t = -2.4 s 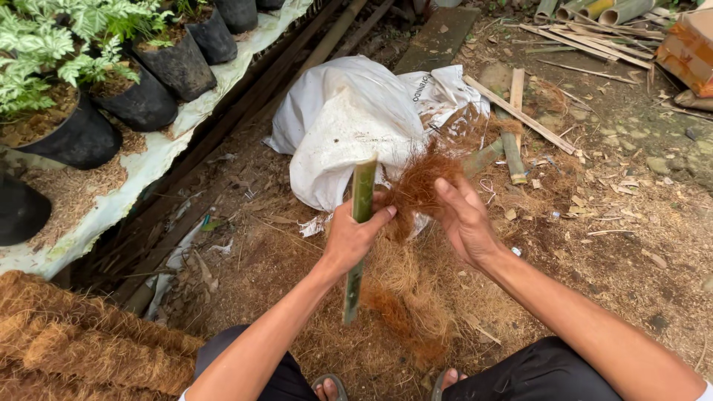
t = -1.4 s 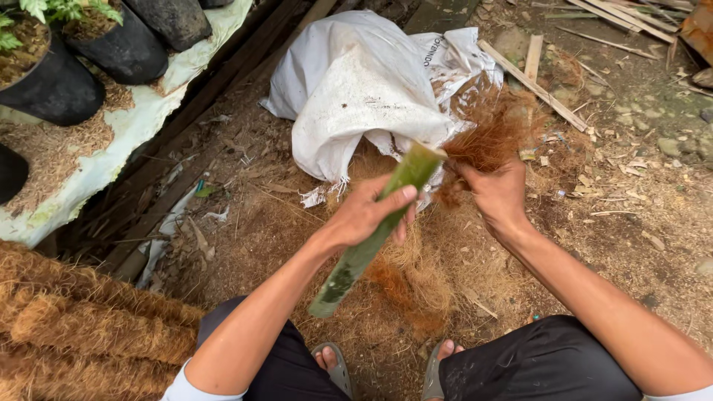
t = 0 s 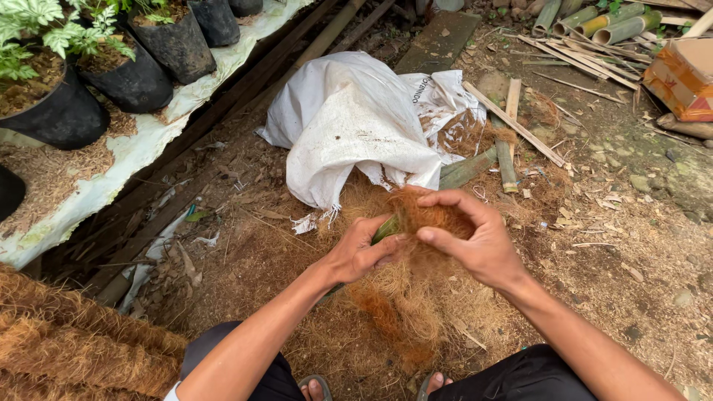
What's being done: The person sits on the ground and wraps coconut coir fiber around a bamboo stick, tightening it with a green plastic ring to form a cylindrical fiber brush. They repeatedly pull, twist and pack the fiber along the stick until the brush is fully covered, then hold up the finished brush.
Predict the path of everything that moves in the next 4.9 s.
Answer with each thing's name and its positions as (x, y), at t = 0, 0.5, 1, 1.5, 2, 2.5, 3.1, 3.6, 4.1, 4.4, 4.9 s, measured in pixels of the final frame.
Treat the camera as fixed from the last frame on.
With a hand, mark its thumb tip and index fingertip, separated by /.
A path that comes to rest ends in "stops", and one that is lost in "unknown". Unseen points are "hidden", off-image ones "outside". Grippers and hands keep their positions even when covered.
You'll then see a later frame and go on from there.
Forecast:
green split bamboo stick: (374, 243) (385, 258) (388, 284) (372, 275) (355, 265) (369, 271) (374, 264) (377, 259) (388, 267) hidden hidden
reddish-brown coir fiber tuft: (429, 214) (425, 214) (403, 243) (403, 248) (350, 203) (346, 203) (370, 202) (378, 206) (400, 221) (394, 245) (322, 192)
left hand: (399, 239)/(399, 246) (382, 227)/(388, 228) (415, 274)/(433, 217) (412, 295)/(431, 208) (379, 219)/(383, 216) (369, 213)/(373, 211) (396, 204)/(394, 199) (370, 208)/(376, 188) (410, 254)/(392, 181) (419, 268)/(433, 213) (340, 189)/(337, 187)
right hand: (421, 235)/(418, 207) (421, 226)/(415, 199) (402, 257)/(422, 231) (403, 270)/(416, 240) (403, 265)/(406, 207) (389, 239)/(377, 237) (385, 252)/(379, 244) (390, 241)/(390, 234) (415, 239)/(404, 216) (404, 263)/(405, 240) (363, 345)/(384, 302)

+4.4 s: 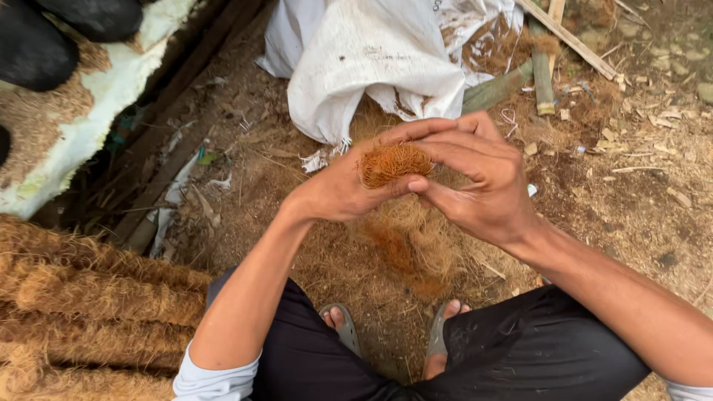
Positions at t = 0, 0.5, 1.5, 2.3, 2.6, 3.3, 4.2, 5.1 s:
green split bamboo stick: hidden hidden (333, 225) (330, 205) (310, 202) (395, 175) (424, 186) (442, 208)
reddish-brown coir fiber tuft: (396, 165) (313, 110) (384, 158) (342, 117) (329, 111) (386, 105) (393, 106) (414, 113)
long orange coir fiber clump: (401, 256) (394, 259) (490, 101) (680, 65) outside (499, 109) (424, 129) (423, 149)
left hand: (424, 189)/(443, 124) (332, 104)/(332, 104) (418, 191)/(399, 132) (368, 122)/(354, 115) (365, 114)/(325, 91) (396, 126)/(393, 91) (408, 121)/(397, 98) (429, 134)/(418, 109)
right hand: (409, 186)/(409, 158) (376, 273)/(397, 231) (470, 117)/(462, 121) (680, 55)/(706, 30) (710, 38)/outside (499, 84)/(515, 76) (407, 162)/(431, 107) (402, 154)/(419, 117)

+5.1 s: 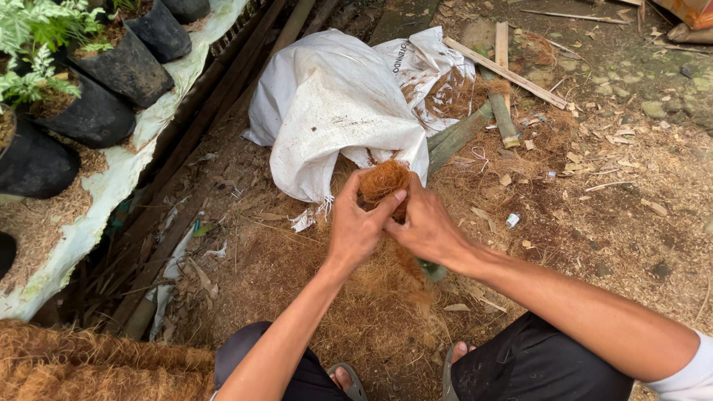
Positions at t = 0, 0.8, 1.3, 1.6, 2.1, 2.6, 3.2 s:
green split bamboo stick: (423, 262) (387, 247) (381, 235) (379, 230) (377, 240) (351, 273) (348, 281)
reddish-brown coir fiber tuft: (383, 179) (371, 169) (340, 171) (314, 169) (324, 169) (352, 176) (371, 196)
long orange coir fiber clump: (397, 209) (380, 205) (362, 201) (364, 194) (343, 193) hidden hidden
left hand: (399, 197)/(386, 175) (394, 184)/(378, 167) (378, 184)/(368, 174) (355, 176)/(339, 167) (371, 188)/(358, 172) (379, 187)/(349, 164) (398, 206)/(376, 179)
right hand: (379, 216)/(390, 181) (390, 229)/(385, 176) (376, 221)/(372, 180) (370, 222)/(371, 168) (377, 213)/(365, 200) (374, 217)/(395, 148) (397, 199)/(393, 186)

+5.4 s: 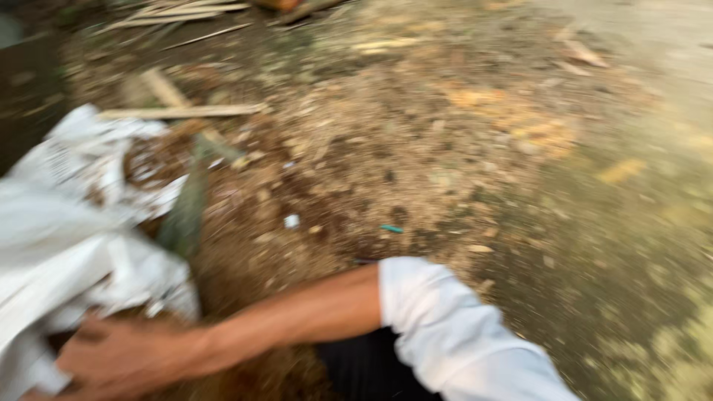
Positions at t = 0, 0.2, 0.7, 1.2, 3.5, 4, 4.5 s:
left hand: (172, 349)/(123, 337) (175, 387)/(148, 392) (155, 390)/(141, 378) (130, 397)/(122, 369) unknown
right hand: (45, 392)/outside outside (138, 364)/(60, 375) (178, 345)/(145, 337) unknown

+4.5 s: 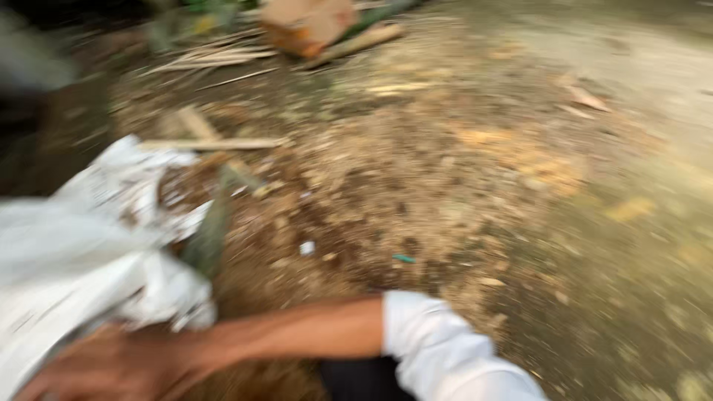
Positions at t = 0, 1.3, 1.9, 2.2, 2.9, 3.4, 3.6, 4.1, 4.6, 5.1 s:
reddish-brown coir fiber tuft: hidden outside outside outside outside outside outside outside (5, 384) outside
pale tan coir fiber clump: hidden outside outside (127, 386) (119, 361) (144, 256) (139, 261) (127, 280) (88, 375) (77, 372)
right hand: outside outside outside (92, 370)/(78, 366) (90, 368)/(94, 318) (117, 283)/(130, 258) (131, 295)/(137, 266) (105, 341)/(119, 335) (100, 378)/(90, 374) (97, 371)/(76, 349)

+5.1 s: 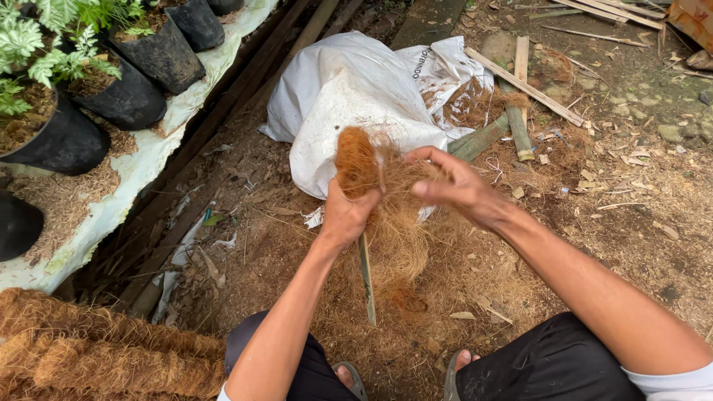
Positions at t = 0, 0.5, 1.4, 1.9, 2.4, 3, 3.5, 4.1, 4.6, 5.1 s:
green split bamboo stick: (362, 239) (370, 229) (407, 230) (411, 224) (429, 230) (422, 238) (412, 204) (438, 212) (411, 228) (413, 235)
reddish-brown coir fiber tuft: (354, 149) (328, 142) (338, 128) (327, 128) (334, 133) (360, 131) (380, 145) (394, 124) (336, 135) (358, 137)
long orange coir fiber clump: (358, 180) (338, 169) (354, 154) (348, 154) (352, 157) (375, 161) (397, 170) (409, 157) (355, 163) (377, 172)
pale tan coir fiber clump: (401, 180) (412, 171) (380, 199) (384, 182) (383, 193) (392, 200) (410, 192) (416, 190) (393, 195) (403, 205)
left hand: (383, 189)/(377, 187) (370, 159)/(359, 158) (363, 169)/(355, 154) (358, 162)/(356, 154) (359, 166)/(348, 164) (385, 172)/(377, 154) (411, 182)/(394, 160) (447, 197)/(403, 156) (376, 164)/(374, 157) (399, 173)/(386, 159)
right hand: (413, 190)/(408, 166) (429, 175)/(424, 163) (398, 209)/(388, 194) (401, 209)/(395, 187) (398, 237)/(383, 207) (390, 209)/(407, 146) (418, 196)/(421, 163) (403, 183)/(420, 165) (401, 216)/(398, 166) (394, 226)/(402, 157)

